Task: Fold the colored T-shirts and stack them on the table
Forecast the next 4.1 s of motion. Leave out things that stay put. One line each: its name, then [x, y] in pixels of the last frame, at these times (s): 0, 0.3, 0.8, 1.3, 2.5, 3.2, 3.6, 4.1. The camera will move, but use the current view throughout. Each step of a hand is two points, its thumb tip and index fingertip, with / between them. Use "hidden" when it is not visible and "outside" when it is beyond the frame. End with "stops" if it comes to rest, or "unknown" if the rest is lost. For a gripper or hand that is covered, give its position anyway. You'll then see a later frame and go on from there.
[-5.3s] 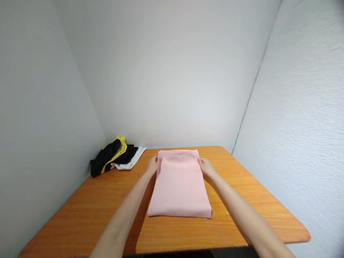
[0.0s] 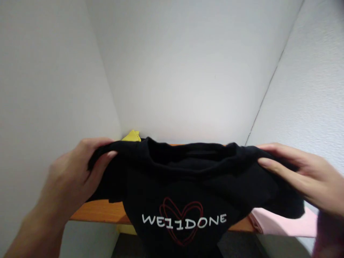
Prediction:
black T-shirt with heart print: [184, 208] [183, 194] [179, 191] [179, 191] [159, 185] [169, 189] [178, 193] [181, 191]
left hand: [108, 157]/[107, 145] [152, 148]/[153, 142] [164, 167]/[165, 160] [175, 174]/[174, 165] [155, 197]/[153, 206] [159, 214]/[164, 204] [154, 199]/[154, 196] [154, 167]/[150, 168]
right hand: [260, 163]/[250, 152] [203, 147]/[202, 141] [188, 174]/[190, 166] [184, 178]/[188, 168] [171, 143]/[173, 147] [170, 162]/[172, 163] [156, 157]/[157, 161] [163, 175]/[166, 167]

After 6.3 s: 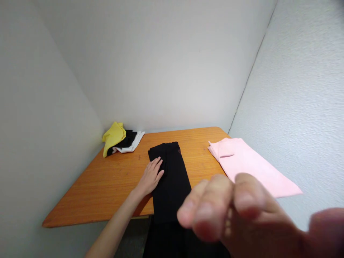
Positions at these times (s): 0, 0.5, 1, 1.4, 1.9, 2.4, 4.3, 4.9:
black T-shirt with heart print: [171, 179] [171, 179] [171, 179] [172, 187] [171, 180] [219, 165] [252, 171] [252, 171]
yellow T-shirt: [114, 135] [114, 135] [114, 135] [114, 135] [114, 135] [114, 135] [114, 129] [162, 179]
left hand: [163, 172]/[162, 161] [164, 177]/[163, 166] [158, 228]/[165, 189] [150, 218]/[164, 209] [158, 166]/[152, 169] [207, 155]/[197, 150] [117, 129]/[114, 131] [169, 203]/[174, 193]

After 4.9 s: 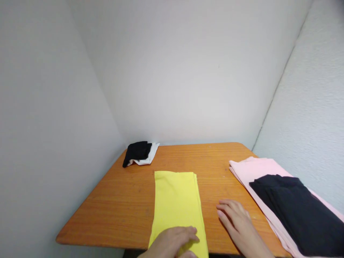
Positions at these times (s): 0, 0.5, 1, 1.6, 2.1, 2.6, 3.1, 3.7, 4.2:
yellow T-shirt: [177, 208] [194, 219] [206, 235] [217, 231] outside outside [192, 195] [192, 195] [187, 191]
left hand: [190, 250]/[196, 234] [178, 195]/[178, 188] [189, 199]/[188, 207] [206, 250]/[202, 239] outside/[109, 240] [80, 180]/[84, 163] [154, 161]/[154, 160] [170, 169]/[167, 162] [222, 224]/[222, 204]
right hand: [221, 214]/[221, 210] [207, 203]/[212, 201] [203, 210]/[202, 205] [215, 255]/[212, 227] outside unknown

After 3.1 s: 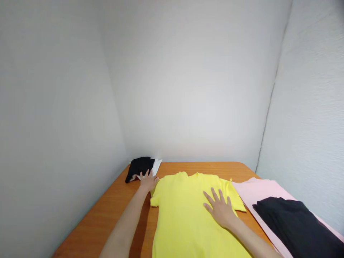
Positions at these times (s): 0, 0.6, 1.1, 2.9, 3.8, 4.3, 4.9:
yellow T-shirt: [193, 215] [193, 215] [190, 213] [172, 239] [181, 246] [179, 245] [190, 243]
left hand: [157, 179]/[157, 177] [173, 187]/[169, 180] [227, 250]/[225, 226] outside outside outside outside
right hand: [205, 205]/[205, 194] [206, 189]/[209, 180] [213, 173]/[214, 169] unknown

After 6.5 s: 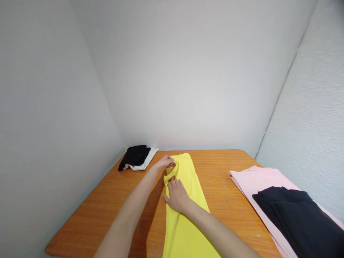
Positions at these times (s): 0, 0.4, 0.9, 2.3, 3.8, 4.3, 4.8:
yellow T-shirt: [185, 208] [189, 215] [189, 215] [189, 233] [285, 201] stops
plain black T-shirt: [135, 156] [135, 156] [135, 156] [135, 156] [135, 156] [133, 154] [173, 186]
left hand: [175, 160]/[174, 161] [184, 177]/[184, 169] [171, 196]/[172, 185] unknown
right hand: [163, 193]/[168, 179] outside/[149, 236] outside [205, 202]/[210, 210] unknown

